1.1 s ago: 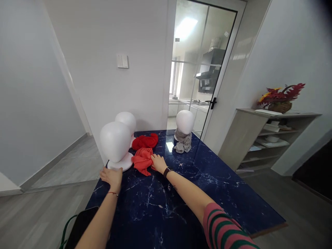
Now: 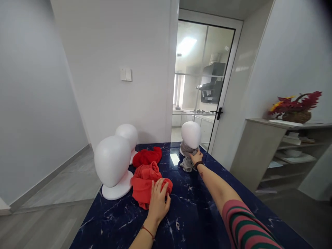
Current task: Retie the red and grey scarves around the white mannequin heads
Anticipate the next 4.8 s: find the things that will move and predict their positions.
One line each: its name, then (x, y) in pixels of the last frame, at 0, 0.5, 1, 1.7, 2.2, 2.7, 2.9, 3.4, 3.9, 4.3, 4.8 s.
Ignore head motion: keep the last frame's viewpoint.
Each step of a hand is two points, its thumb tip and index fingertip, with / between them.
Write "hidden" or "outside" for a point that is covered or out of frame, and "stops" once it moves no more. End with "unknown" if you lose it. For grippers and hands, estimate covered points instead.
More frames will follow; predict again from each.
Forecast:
white mannequin head: (191, 137) (190, 143) (189, 150) (190, 175) (189, 172) (189, 172) (189, 172) (193, 173) (188, 173) stops
grey scarf: (188, 158) (188, 165) (189, 176) (199, 233) (198, 219) (185, 218) (171, 224) (162, 219) (160, 221) (159, 217) (155, 229)
left hand: (165, 193)/(169, 183) (172, 198)/(176, 192) (171, 196)/(175, 186) (178, 218)/(181, 201) (185, 222)/(190, 214) (154, 202)/(161, 199) (149, 199)/(155, 191) (190, 219)/(179, 195) (193, 211)/(176, 185) (192, 213)/(175, 186) (194, 219)/(174, 187)

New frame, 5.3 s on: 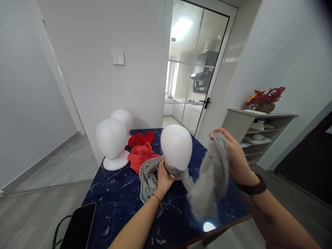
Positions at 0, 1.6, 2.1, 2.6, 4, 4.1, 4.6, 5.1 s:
grey scarf: (207, 180) (185, 157) (189, 183) (149, 179) (127, 200) (123, 196) (114, 191) (113, 190)
right hand: (215, 136)/(212, 132) (189, 128)/(183, 130) (194, 194)/(193, 180) (185, 123)/(184, 120) (132, 187)/(131, 182) (121, 191)/(125, 174) (168, 180)/(171, 176) (172, 167)/(178, 157)

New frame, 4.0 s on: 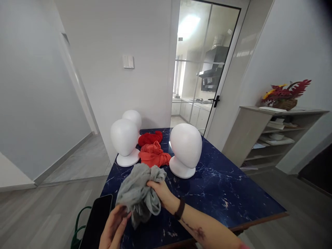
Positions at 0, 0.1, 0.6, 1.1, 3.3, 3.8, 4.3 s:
white mannequin head: (185, 149) (185, 149) (185, 149) (185, 149) (126, 167) stops
grey scarf: (140, 192) (136, 189) (128, 184) (127, 183) (159, 173) stops
left hand: (123, 215)/(123, 205) (127, 207)/(123, 197) (142, 202)/(138, 187) (131, 196)/(131, 178) (176, 175)/(181, 173) (173, 177)/(180, 173) (172, 178)/(178, 178)
right hand: (145, 181)/(143, 176) (134, 183)/(137, 169) (177, 176)/(181, 173) (182, 165)/(187, 156) (164, 178)/(160, 172) (173, 166)/(172, 159) (180, 156)/(179, 158)

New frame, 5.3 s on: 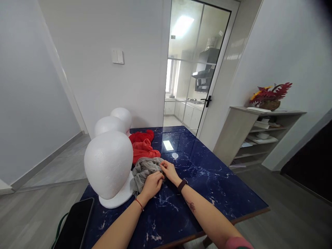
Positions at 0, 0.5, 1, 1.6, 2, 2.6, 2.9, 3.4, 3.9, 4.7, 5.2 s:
left hand: (160, 179)/(165, 182) (160, 180)/(165, 182) (160, 180)/(164, 182) (160, 180)/(164, 182) (160, 180)/(165, 182) (160, 180)/(165, 182) (160, 180)/(165, 183) (160, 180)/(165, 183) (160, 180)/(165, 184) (161, 215)/(167, 221) unknown
right hand: (160, 165)/(160, 167) (160, 166)/(160, 167) (160, 166)/(160, 168) (164, 159)/(167, 162) (164, 162)/(169, 167) (164, 163)/(168, 167) (164, 163)/(168, 167) (163, 162)/(168, 167) (164, 163)/(168, 167) (166, 157)/(167, 157) (140, 199)/(137, 175)

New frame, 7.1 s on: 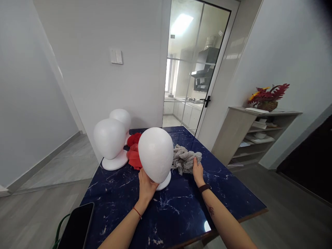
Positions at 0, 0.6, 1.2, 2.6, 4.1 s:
grey scarf: (184, 160) (192, 161) (186, 161) (181, 197) (192, 213)
left hand: (160, 177)/(147, 164) (159, 177)/(148, 165) (159, 176)/(149, 164) (164, 221)/(171, 226) (178, 246)/outside
right hand: (194, 157)/(190, 161) (211, 159)/(211, 158) (201, 157)/(195, 160) outside/(173, 220) (198, 200)/(193, 196)

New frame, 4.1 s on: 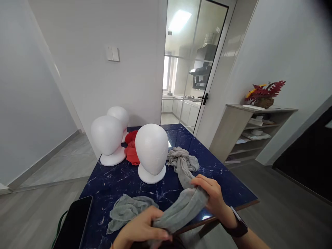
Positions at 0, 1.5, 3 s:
grey scarf: (182, 201) (176, 200) (163, 130)
left hand: (169, 231)/(170, 236) (136, 241)/(138, 239) (103, 143)/(100, 147)
right hand: (190, 190)/(186, 187) (167, 235)/(160, 226) (207, 120)/(212, 123)

